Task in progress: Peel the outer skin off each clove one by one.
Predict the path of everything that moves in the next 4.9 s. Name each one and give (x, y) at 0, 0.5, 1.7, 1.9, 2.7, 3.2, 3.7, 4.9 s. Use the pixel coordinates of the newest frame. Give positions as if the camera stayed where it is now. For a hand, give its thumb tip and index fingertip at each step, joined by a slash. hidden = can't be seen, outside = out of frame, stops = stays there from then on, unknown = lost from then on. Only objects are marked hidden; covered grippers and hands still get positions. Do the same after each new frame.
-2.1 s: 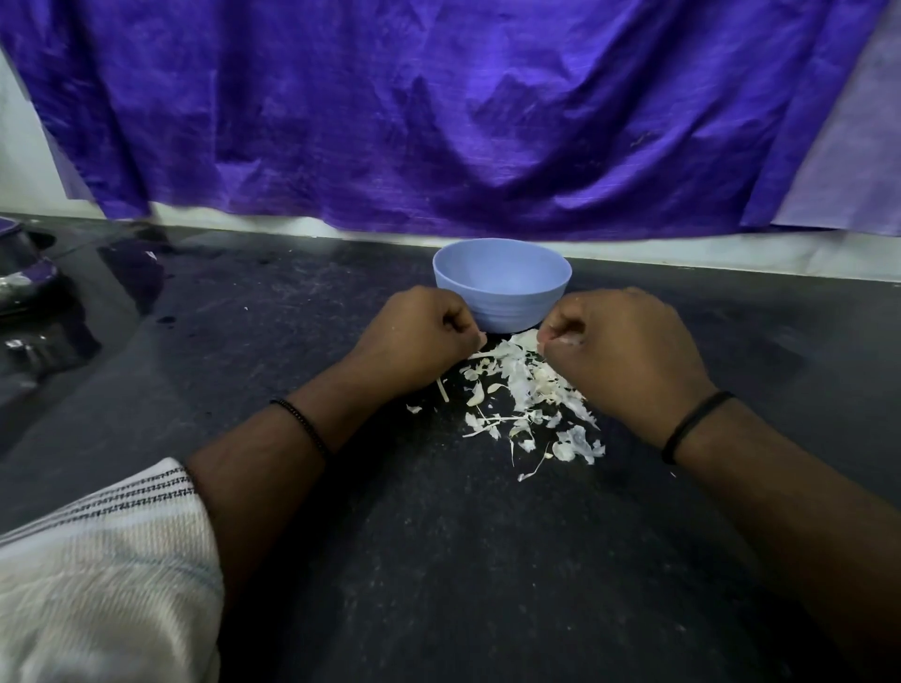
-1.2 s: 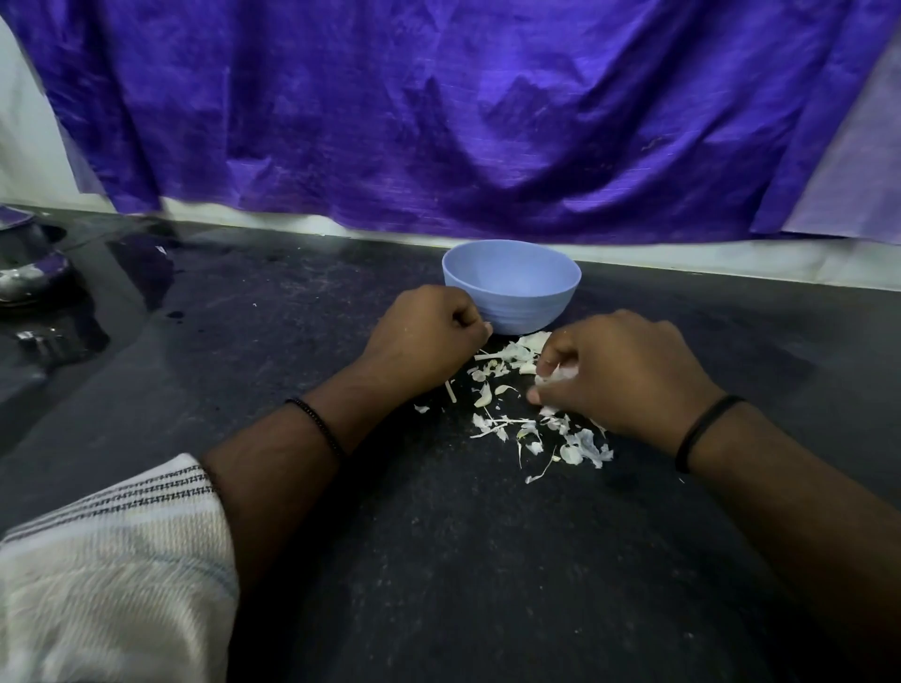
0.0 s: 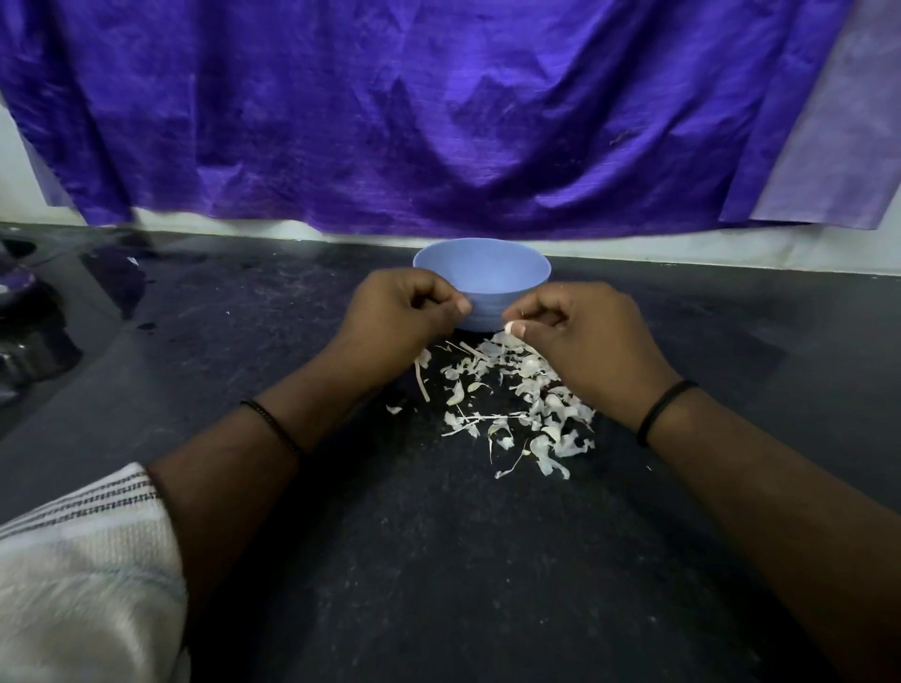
small white garlic clove: (510, 328) (492, 334) (505, 327) (505, 325) (505, 322) (510, 311) (510, 315) (498, 311)
left hand: (466, 305)/(462, 311) (490, 335)/(490, 351) (490, 328)/(502, 338) (490, 326)/(490, 328) (490, 319)/(494, 326) (497, 312)/(505, 322) (500, 308)/(508, 318) (492, 306)/(501, 324)
right hand: (510, 324)/(506, 319) (504, 329)/(497, 338) (519, 325)/(513, 335) (520, 327)/(515, 335) (519, 320)/(513, 325) (525, 318)/(513, 321) (517, 310)/(517, 328) (533, 319)/(538, 332)

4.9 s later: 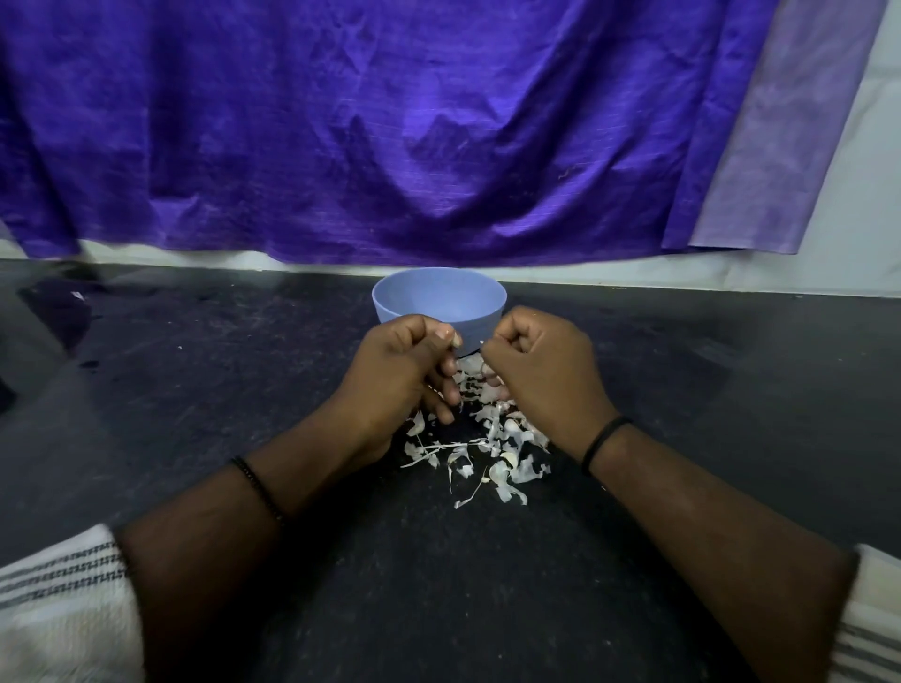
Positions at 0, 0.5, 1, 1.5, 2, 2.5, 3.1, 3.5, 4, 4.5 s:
left hand: (448, 335)/(458, 352) (446, 336)/(448, 357) (449, 343)/(456, 363) (451, 344)/(457, 363) (450, 348)/(462, 352) (453, 347)/(462, 355) (443, 346)/(444, 352) (452, 353)/(451, 362) (453, 350)/(452, 356) (455, 346)/(467, 349)
right hand: (489, 346)/(495, 359) (477, 354)/(470, 354) (457, 343)/(456, 349) (461, 350)/(468, 359) (460, 346)/(461, 357) (461, 347)/(464, 361) (458, 344)/(457, 344) (458, 349)/(458, 351) (464, 344)/(463, 348) (465, 341)/(467, 346)

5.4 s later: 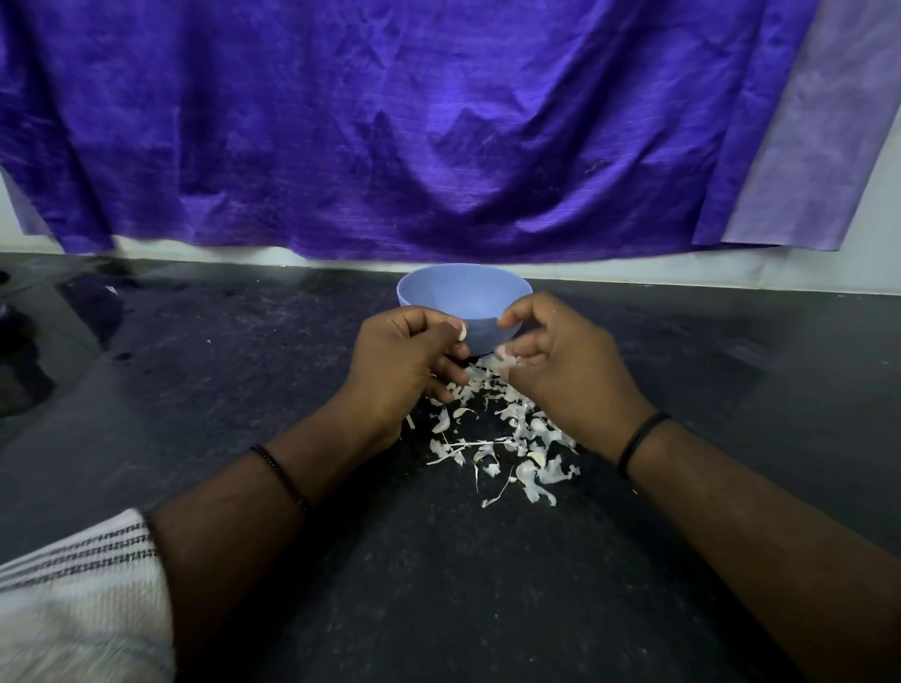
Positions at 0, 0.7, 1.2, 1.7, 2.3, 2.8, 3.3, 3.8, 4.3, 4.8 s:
small white garlic clove: (462, 332) (467, 336) (478, 337) (486, 304) hidden hidden hidden hidden hidden hidden
small white garlic clove: (442, 421) (442, 421) (442, 421) (442, 421) (442, 421) (461, 396) (480, 361) (480, 359) (485, 351) (493, 360)
left hand: (455, 330)/(460, 340) (461, 331)/(464, 341) (467, 331)/(468, 351) (429, 308)/(437, 338) (430, 322)/(429, 351) (431, 322)/(429, 345) (467, 353)/(468, 363) (461, 357)/(467, 372) (466, 350)/(471, 366) (476, 355)/(482, 368)
right hand: (502, 366)/(500, 340) (482, 359)/(501, 366) (474, 366)/(484, 321) (486, 306)/(497, 311) (435, 382)/(456, 394) (459, 390)/(460, 397) (484, 358)/(486, 357) (494, 359)/(490, 374) (496, 351)/(511, 372) (495, 359)/(496, 378)

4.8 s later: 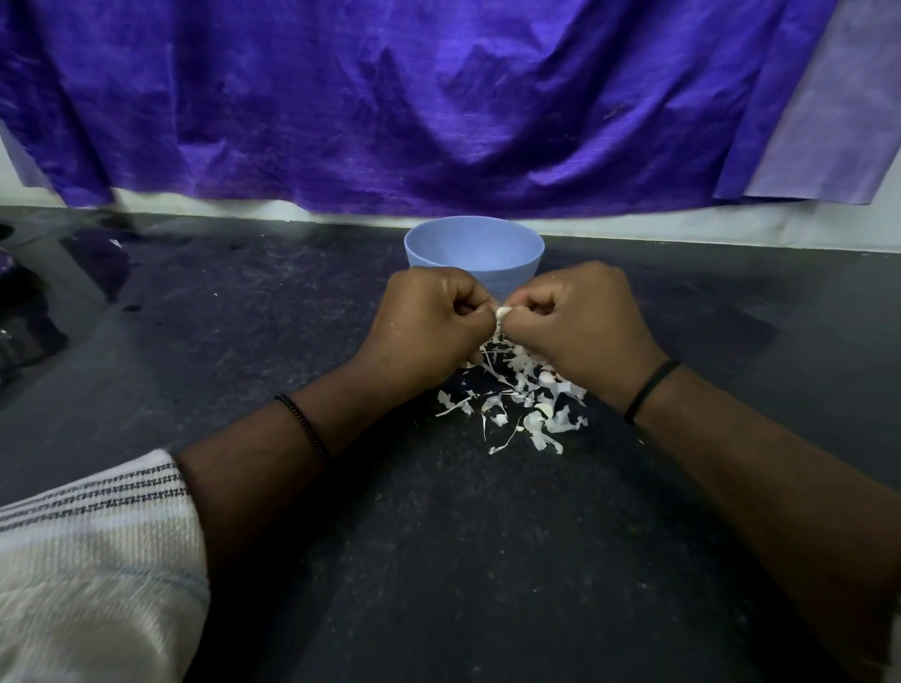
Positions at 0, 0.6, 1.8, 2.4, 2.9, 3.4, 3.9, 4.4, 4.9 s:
small white garlic clove: (503, 313) (517, 308) (485, 308) (506, 308) (502, 307) (499, 304) (496, 313) (499, 297) (516, 280)
left hand: (485, 308)/(490, 320) (510, 303)/(500, 319) (478, 301)/(482, 328) (496, 313)/(495, 324) (492, 305)/(492, 328) (478, 309)/(484, 317) (477, 312)/(484, 323) (481, 305)/(485, 312) (487, 294)/(484, 316)
right hand: (505, 311)/(505, 330) (513, 302)/(518, 319) (528, 320)/(504, 307) (512, 300)/(509, 306) (499, 302)/(498, 305) (488, 310)/(492, 299) (495, 316)/(489, 304) (491, 306)/(497, 291) (510, 287)/(501, 264)

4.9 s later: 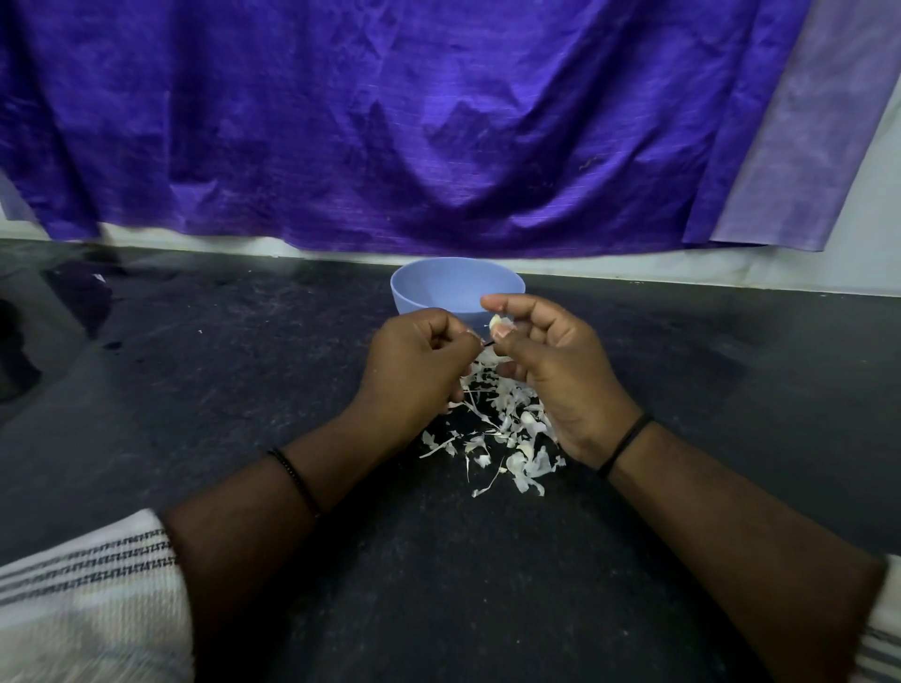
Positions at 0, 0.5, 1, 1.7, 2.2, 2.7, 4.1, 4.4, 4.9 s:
small white garlic clove: (498, 324) (491, 329) (485, 334) (482, 335) (484, 329) (486, 332) (480, 328) (486, 329) (491, 327)
left hand: (470, 336)/(468, 358) (479, 332)/(482, 331) (470, 331)/(476, 345) (475, 336)/(478, 344) (468, 332)/(476, 338) (470, 330)/(475, 339) (469, 328)/(469, 339) (461, 328)/(466, 335) (471, 327)/(471, 328)
right hand: (493, 330)/(484, 307) (491, 337)/(501, 314) (483, 340)/(485, 327) (483, 337)/(481, 325) (485, 335)/(487, 321) (484, 334)/(485, 325) (486, 319)/(484, 318) (491, 324)/(490, 318) (498, 322)/(496, 319)

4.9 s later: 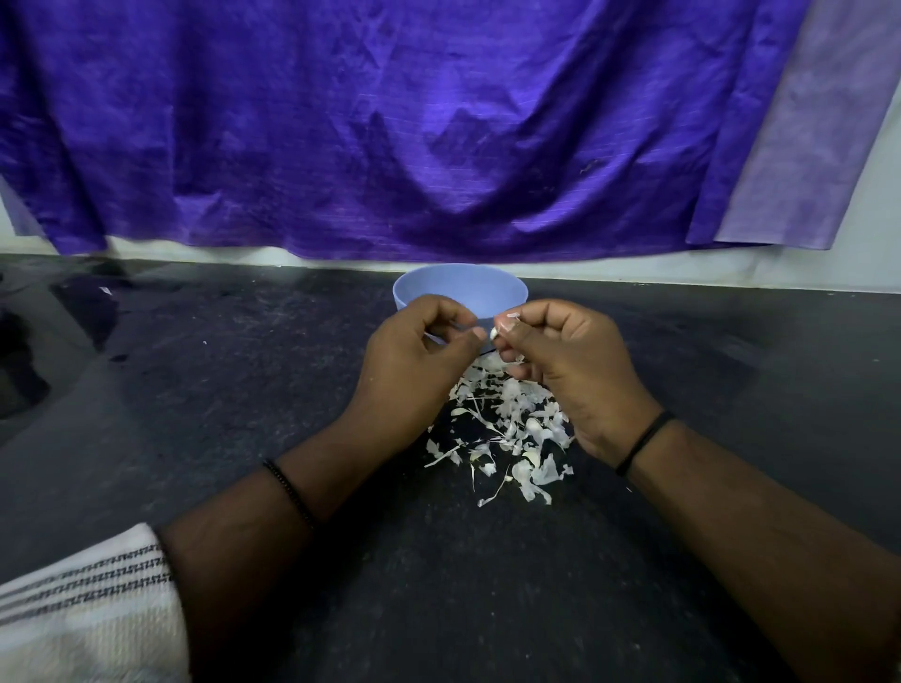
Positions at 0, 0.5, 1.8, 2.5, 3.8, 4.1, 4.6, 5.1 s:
small white garlic clove: (494, 334) (468, 322) (481, 335) (486, 334) (486, 335) (504, 323) (497, 293) hidden
left hand: (474, 334)/(473, 335) (462, 321)/(465, 339) (472, 334)/(478, 344) (477, 332)/(481, 342) (470, 338)/(471, 347) (453, 333)/(460, 348) (472, 377)/(459, 382) (455, 344)/(445, 365)
right hand: (500, 328)/(498, 326) (500, 324)/(489, 363) (488, 337)/(483, 332) (490, 335)/(485, 331) (495, 331)/(491, 321) (514, 322)/(501, 313) (502, 291)/(505, 286) (483, 298)/(475, 289)

